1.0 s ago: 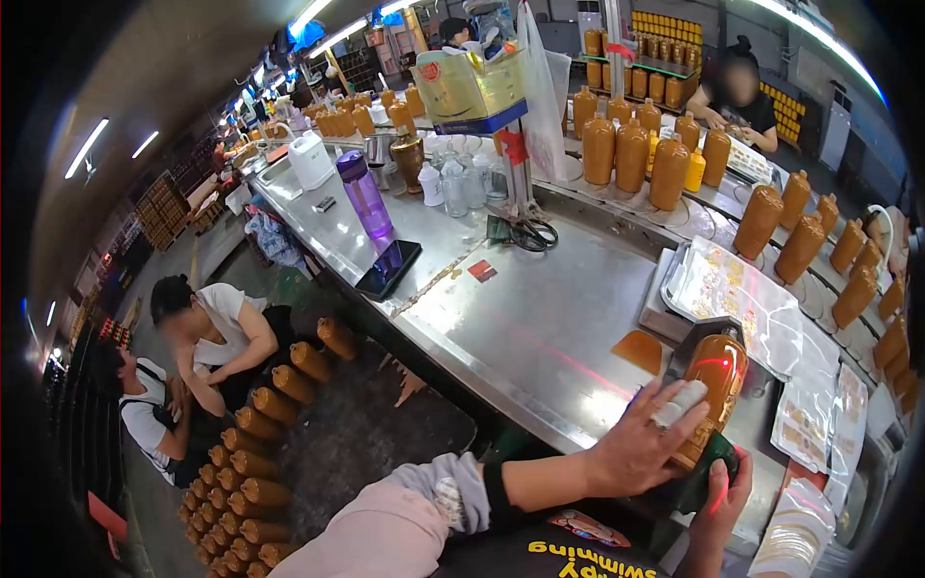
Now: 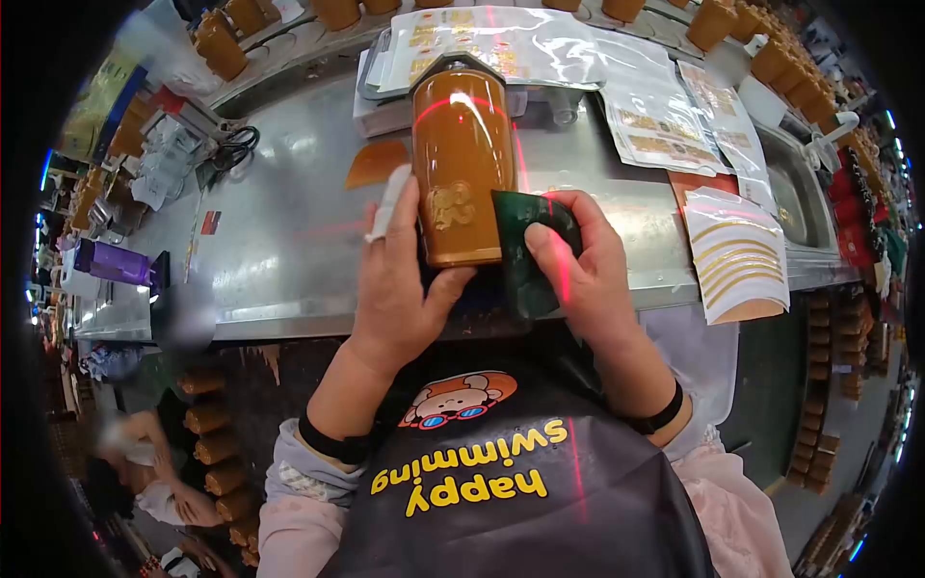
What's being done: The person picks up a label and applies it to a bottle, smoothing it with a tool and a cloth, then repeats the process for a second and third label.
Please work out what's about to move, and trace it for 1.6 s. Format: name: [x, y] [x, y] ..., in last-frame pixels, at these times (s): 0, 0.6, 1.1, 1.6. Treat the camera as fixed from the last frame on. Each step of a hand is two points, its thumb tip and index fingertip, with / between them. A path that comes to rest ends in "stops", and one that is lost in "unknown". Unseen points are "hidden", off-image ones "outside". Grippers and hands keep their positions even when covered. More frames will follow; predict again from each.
brown ceramic bottle: [462, 166] [462, 168] [481, 147] [453, 175]
green plastic scraper: [529, 249] [541, 252] [634, 250] hidden
small white cloth: [389, 202] [389, 213] [515, 256] [382, 193]
left hand: [479, 273]/[417, 177] [465, 266]/[413, 190] [512, 287]/[536, 265] [395, 255]/[387, 205]
right hand: [527, 228]/[533, 210] [536, 233]/[541, 211] [643, 242]/[642, 197] [748, 146]/[764, 157]

